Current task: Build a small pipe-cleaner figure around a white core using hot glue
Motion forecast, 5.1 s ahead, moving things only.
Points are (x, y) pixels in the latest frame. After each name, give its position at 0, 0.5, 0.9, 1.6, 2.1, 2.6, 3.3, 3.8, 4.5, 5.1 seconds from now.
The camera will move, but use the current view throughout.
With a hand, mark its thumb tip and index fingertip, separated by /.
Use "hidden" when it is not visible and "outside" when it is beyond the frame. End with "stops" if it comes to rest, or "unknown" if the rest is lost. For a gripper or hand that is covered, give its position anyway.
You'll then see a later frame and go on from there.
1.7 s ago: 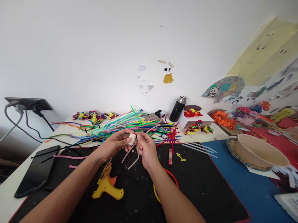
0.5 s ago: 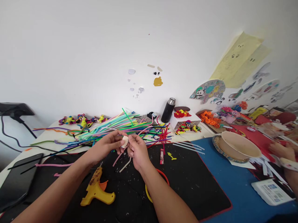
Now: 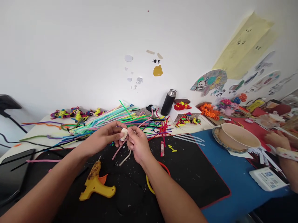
white wrapped core: (123, 134) (124, 135) (123, 135) (122, 135) (95, 115) (94, 116) (83, 113) (34, 104) (90, 115) (96, 116)
left hand: (127, 134)/(127, 130) (127, 135)/(128, 130) (126, 135)/(126, 130) (123, 134)/(125, 129) (98, 115)/(98, 113) (94, 115)/(93, 114) (84, 112)/(81, 111) (35, 102)/(35, 103) (90, 114)/(90, 114) (97, 115)/(97, 115)
right hand: (129, 128)/(129, 131) (129, 128)/(130, 132) (128, 129)/(129, 132) (128, 129)/(129, 131) (125, 130)/(125, 135) (135, 125)/(135, 137) (128, 129)/(128, 141) (122, 133)/(123, 145) (117, 140)/(118, 150) (162, 120)/(163, 125)

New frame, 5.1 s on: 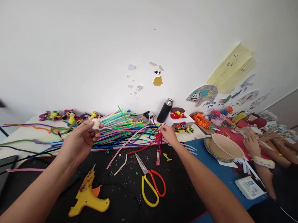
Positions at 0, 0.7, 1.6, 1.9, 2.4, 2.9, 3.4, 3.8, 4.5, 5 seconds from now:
white wrapped core: (95, 124) (104, 127) (113, 134) (112, 133) (102, 128) (103, 128) (105, 131) (107, 132) (107, 132) (115, 140)
long red pipe cleaner: (146, 147) (143, 149) (141, 129) (129, 146) (118, 162) (120, 164) (121, 167) (119, 168) (127, 172) (132, 173)
left hand: (97, 123)/(96, 122) (106, 125)/(105, 126) (114, 132)/(114, 131) (113, 130)/(113, 129) (103, 125)/(104, 124) (104, 126)/(105, 124) (106, 129)/(106, 127) (109, 130)/(109, 128) (108, 129)/(109, 128) (117, 138)/(117, 134)
right hand: (159, 128)/(159, 132) (144, 150)/(144, 149) (142, 130)/(143, 133) (128, 132)/(132, 136) (116, 147)/(122, 152) (116, 150)/(121, 156) (115, 152)/(120, 157) (117, 149)/(116, 156) (119, 145)/(115, 153) (124, 146)/(120, 154)

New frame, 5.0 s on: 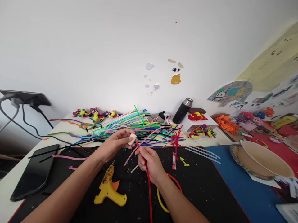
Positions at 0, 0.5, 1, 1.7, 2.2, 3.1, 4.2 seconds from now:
white wrapped core: (132, 139) (137, 144) (138, 145) (138, 146) (137, 147) (136, 153) hidden
long red pipe cleaner: (149, 176) (153, 176) (153, 176) (152, 177) (152, 177) (153, 180) (149, 189)
left hand: (134, 138)/(134, 134) (138, 144)/(139, 139) (140, 143)/(140, 140) (142, 144)/(142, 141) (140, 145)/(142, 141) (139, 153)/(139, 152) (156, 167)/(148, 158)
right hand: (141, 147)/(137, 153) (147, 143)/(144, 151) (147, 142)/(145, 151) (145, 144)/(144, 154) (144, 144)/(142, 154) (147, 143)/(144, 150) (152, 142)/(147, 146)

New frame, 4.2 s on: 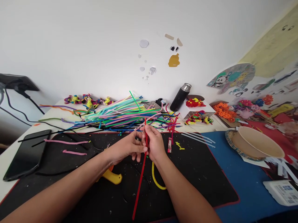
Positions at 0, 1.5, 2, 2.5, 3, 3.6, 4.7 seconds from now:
long red pipe cleaner: (143, 168) (117, 118) (115, 115) (118, 117) (120, 111) (106, 111) (107, 122)
left hand: (150, 148)/(143, 141) (140, 127)/(139, 126) (135, 122)/(133, 125) (136, 124)/(134, 126) (136, 126)/(132, 130) (135, 125)/(132, 127) (141, 130)/(138, 130)
right hand: (146, 125)/(141, 129) (142, 128)/(141, 135) (144, 127)/(142, 129) (146, 125)/(144, 127) (140, 131)/(137, 134) (141, 129)/(139, 129) (141, 130)/(141, 133)

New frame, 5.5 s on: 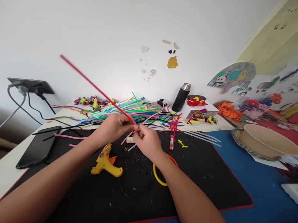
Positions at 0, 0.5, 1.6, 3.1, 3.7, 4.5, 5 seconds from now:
long red pipe cleaner: (101, 92) (107, 97) (113, 106) (119, 86) (109, 101) (119, 100) (150, 90)
left hand: (138, 126)/(135, 130) (138, 123)/(133, 124) (138, 119)/(134, 125) (137, 124)/(134, 129) (136, 117)/(133, 120) (139, 120)/(136, 126) (137, 125)/(135, 129)
right hand: (136, 133)/(136, 137) (137, 125)/(137, 129) (139, 124)/(139, 127) (138, 133)/(138, 136) (141, 122)/(141, 126) (140, 126)/(140, 130) (137, 133)/(137, 136)

